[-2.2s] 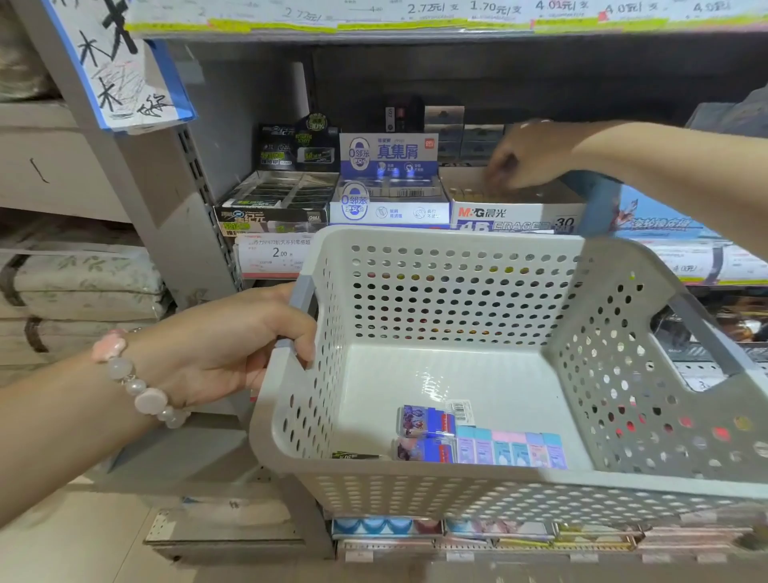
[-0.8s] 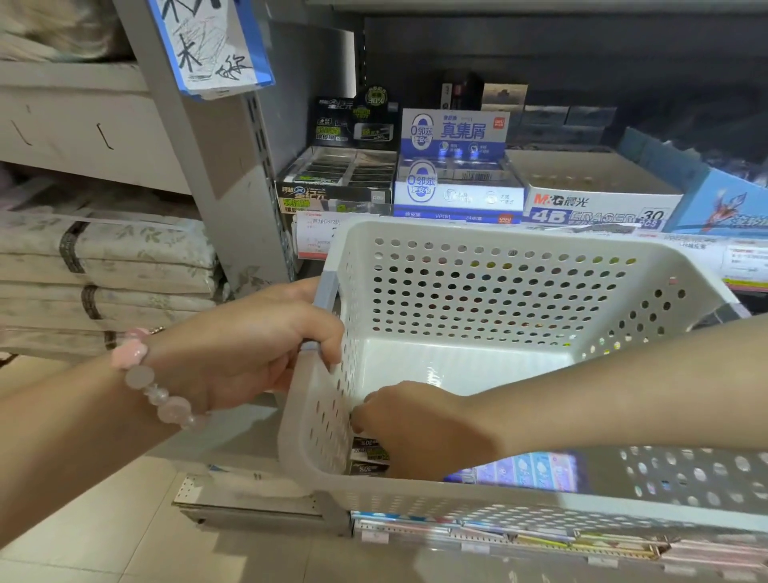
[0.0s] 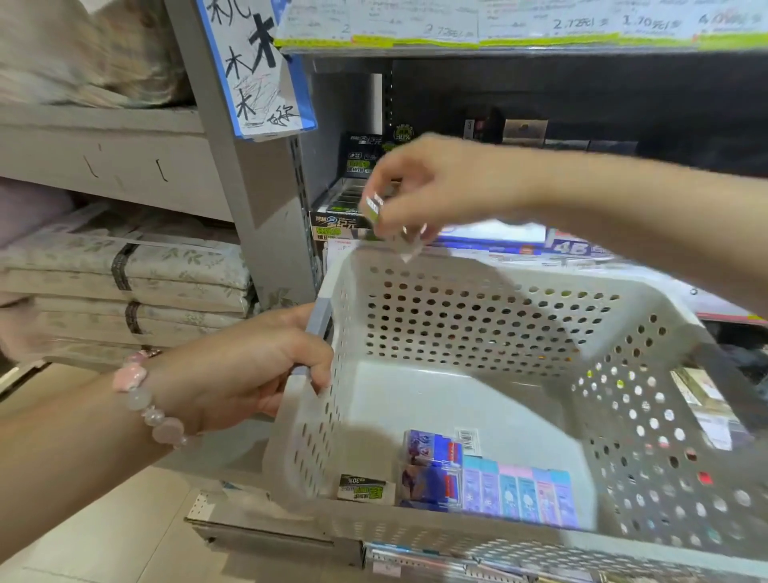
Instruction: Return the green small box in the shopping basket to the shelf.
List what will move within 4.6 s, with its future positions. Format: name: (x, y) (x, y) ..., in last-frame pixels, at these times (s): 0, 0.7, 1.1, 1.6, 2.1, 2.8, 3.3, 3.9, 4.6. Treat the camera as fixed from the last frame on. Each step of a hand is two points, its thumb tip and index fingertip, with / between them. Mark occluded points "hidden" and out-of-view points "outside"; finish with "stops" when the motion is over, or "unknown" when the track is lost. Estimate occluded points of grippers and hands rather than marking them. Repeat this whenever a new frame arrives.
white perforated shopping basket: (492, 403) (474, 406) (475, 409) (473, 402) (468, 405) (486, 407) (493, 397) (502, 404) (484, 407)
small green and black box: (386, 221) (382, 196) (376, 197) (356, 202) (350, 202) stops
small green and black box: (365, 489) (365, 489) (365, 489) (365, 489) (365, 489) (365, 489) (365, 489) (372, 475) (388, 296)
left hand: (328, 394)/(382, 341) (306, 400)/(365, 343) (306, 398)/(366, 347) (303, 402)/(365, 350) (308, 398)/(362, 349) (315, 392)/(376, 347) (333, 390)/(382, 343) (341, 395)/(385, 342) (307, 402)/(368, 355)
right hand: (372, 224)/(371, 222) (366, 189)/(380, 186) (385, 204)/(361, 199) (345, 192)/(349, 197) (357, 204)/(351, 197) (378, 144)/(367, 152) (367, 490)/(368, 455) (364, 489)/(382, 442) (373, 300)/(371, 288)

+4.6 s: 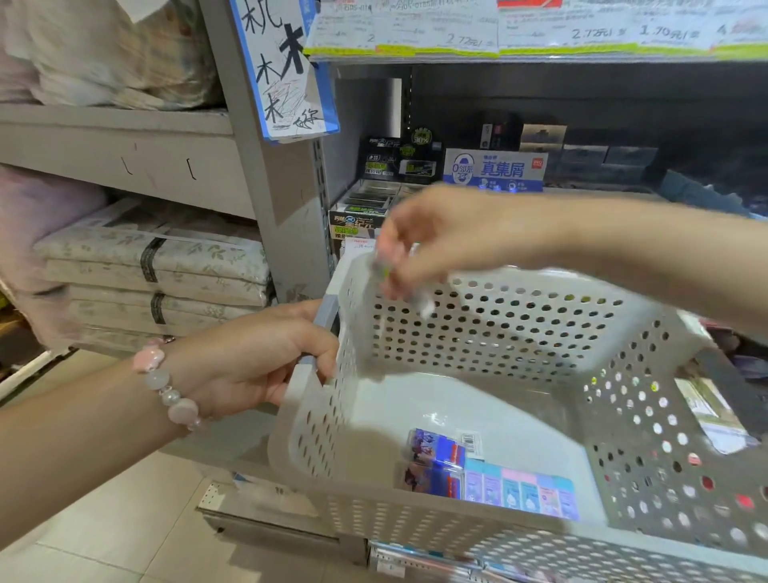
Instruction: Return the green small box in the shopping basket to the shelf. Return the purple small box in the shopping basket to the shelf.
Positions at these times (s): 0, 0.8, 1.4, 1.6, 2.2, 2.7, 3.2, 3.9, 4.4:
white perforated shopping basket: (492, 403) (480, 400) (477, 398) (476, 394) (469, 394) (470, 400) (472, 402) (639, 483) outside
small green and black box: (404, 286) (402, 193) (408, 197) (408, 196) (408, 191) (407, 205) hidden hidden hidden
small purple-blue box: (437, 450) (437, 450) (437, 450) (437, 450) (437, 450) (437, 450) (437, 450) (437, 450) (747, 552)
left hand: (322, 391)/(381, 348) (317, 388)/(372, 348) (318, 385)/(374, 342) (316, 383)/(374, 337) (308, 383)/(365, 336) (309, 384)/(365, 343) (317, 380)/(374, 337) (442, 425)/(506, 395) (722, 500)/(746, 448)
right hand: (388, 295)/(386, 284) (424, 196)/(388, 184) (387, 177)/(419, 174) (385, 191)/(398, 180) (385, 178)/(386, 179) (392, 191)/(392, 194) (412, 314)/(425, 321) (538, 516)/(522, 473) (732, 555)/(700, 514)

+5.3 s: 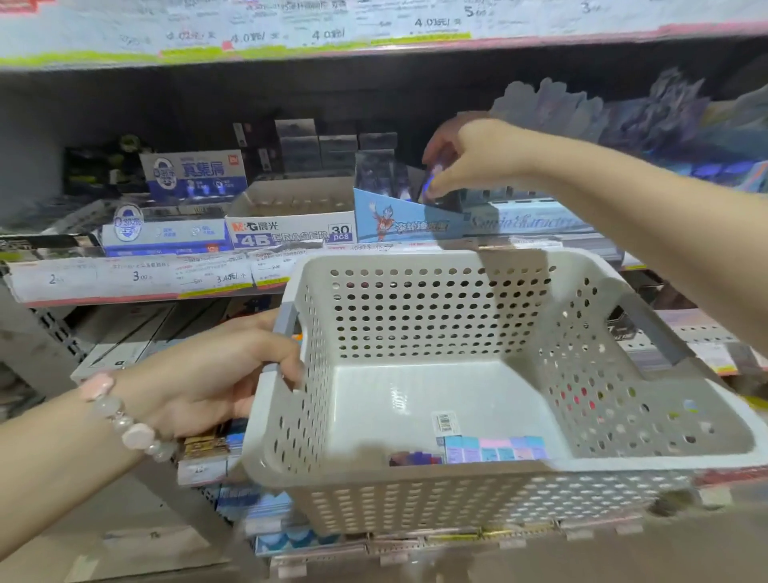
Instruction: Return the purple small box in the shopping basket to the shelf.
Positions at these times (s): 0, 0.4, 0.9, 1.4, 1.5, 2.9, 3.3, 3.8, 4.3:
white perforated shopping basket: (462, 385) (450, 379) (467, 370) (479, 370) (478, 372) (491, 368) stops
small purple-blue box: (416, 458) (416, 458) (416, 458) (416, 458) (416, 458) (421, 432) (439, 216) (445, 191) (442, 194)
left hand: (291, 392)/(348, 346) (295, 378)/(351, 332) (311, 375)/(359, 335) (318, 377)/(360, 335) (319, 379)/(358, 337) (331, 379)/(369, 337) stops
right hand: (422, 191)/(422, 169) (424, 202)/(417, 177) (421, 192)/(414, 208) (424, 185)/(414, 201) (428, 171)/(416, 189) (411, 450)/(415, 427) (425, 226)/(429, 220) (431, 200)/(430, 184) (440, 200)/(434, 190)

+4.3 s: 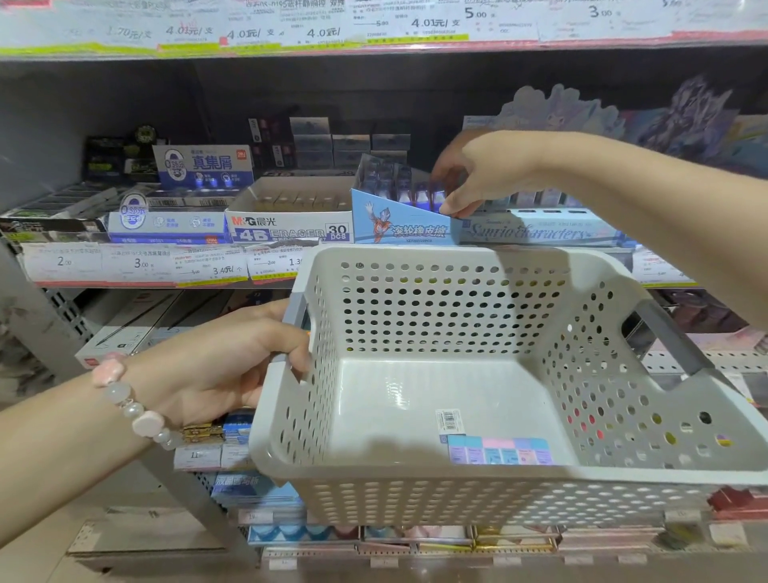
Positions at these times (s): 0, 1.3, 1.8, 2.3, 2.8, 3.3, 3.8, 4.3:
small purple-blue box: hidden hidden hidden hidden (409, 300) (436, 226) (444, 139) (437, 177)
left hand: (302, 381)/(350, 340) (304, 375)/(345, 338) (311, 384)/(353, 342) (295, 398)/(349, 348) (292, 391)/(346, 347) (287, 387)/(345, 340) (289, 385)/(345, 345) (289, 378)/(346, 332)
right hand: (439, 205)/(436, 194) (437, 195)/(435, 168) (403, 450)/(410, 441) (394, 476)/(402, 475) (406, 292)/(381, 293) (425, 252)/(411, 238) (436, 112)/(430, 118) (421, 183)/(411, 178)

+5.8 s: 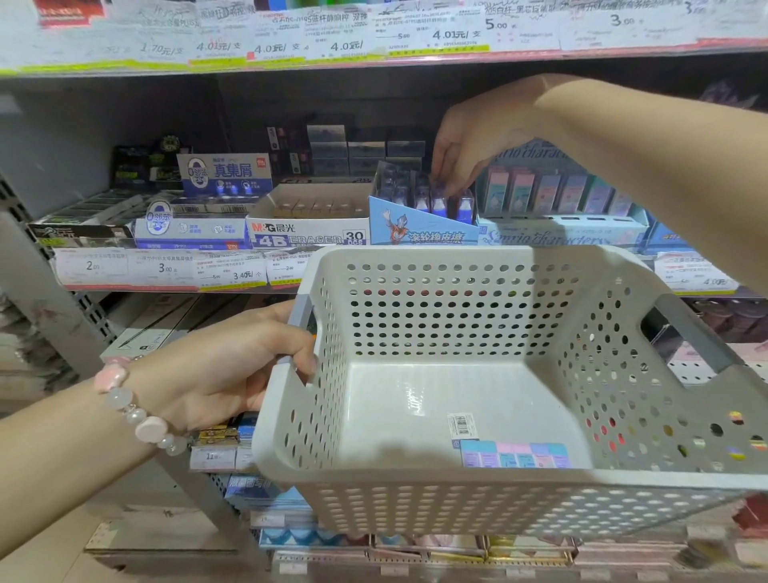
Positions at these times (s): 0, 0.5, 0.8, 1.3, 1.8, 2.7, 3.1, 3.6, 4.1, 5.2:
white perforated shopping basket: (474, 385) (477, 385) (479, 387) (483, 395) (568, 425) (766, 425) (738, 415) (696, 401) (673, 404) (664, 402)
slim lilac box with blue end: (470, 453) (470, 453) (470, 453) (470, 453) (470, 453) (752, 482) (603, 177) (513, 185) (508, 188) (502, 192)
left hand: (306, 382)/(361, 335) (305, 381)/(355, 342) (305, 383)/(356, 339) (311, 382)/(365, 340) (387, 402)/(441, 359) (598, 428)/(592, 373) (593, 419)/(569, 363) (535, 388)/(539, 348) (507, 390)/(523, 348) (500, 391)/(501, 350)

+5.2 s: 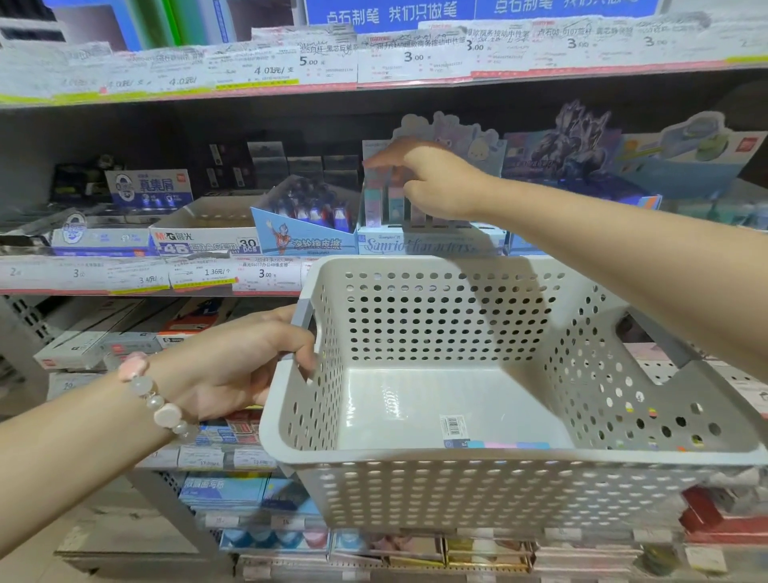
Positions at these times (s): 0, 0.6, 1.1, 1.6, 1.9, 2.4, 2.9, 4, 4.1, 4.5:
slim lilac box with blue end: (476, 445) (471, 448) (465, 452) (424, 301) (407, 194) (395, 201) stops
slim blue box with pink end: (493, 445) (493, 445) (493, 445) (493, 445) (493, 445) (493, 445) (493, 445) (479, 456) (483, 457) (489, 424)
right hand: (416, 177)/(370, 166) (482, 437)/(489, 439) (471, 453)/(470, 445) (408, 278)/(406, 281) (419, 170)/(407, 158) (401, 188)/(399, 178) (449, 194)/(396, 182) (483, 459)/(485, 446) (495, 459)/(482, 443) (483, 396)/(475, 389)

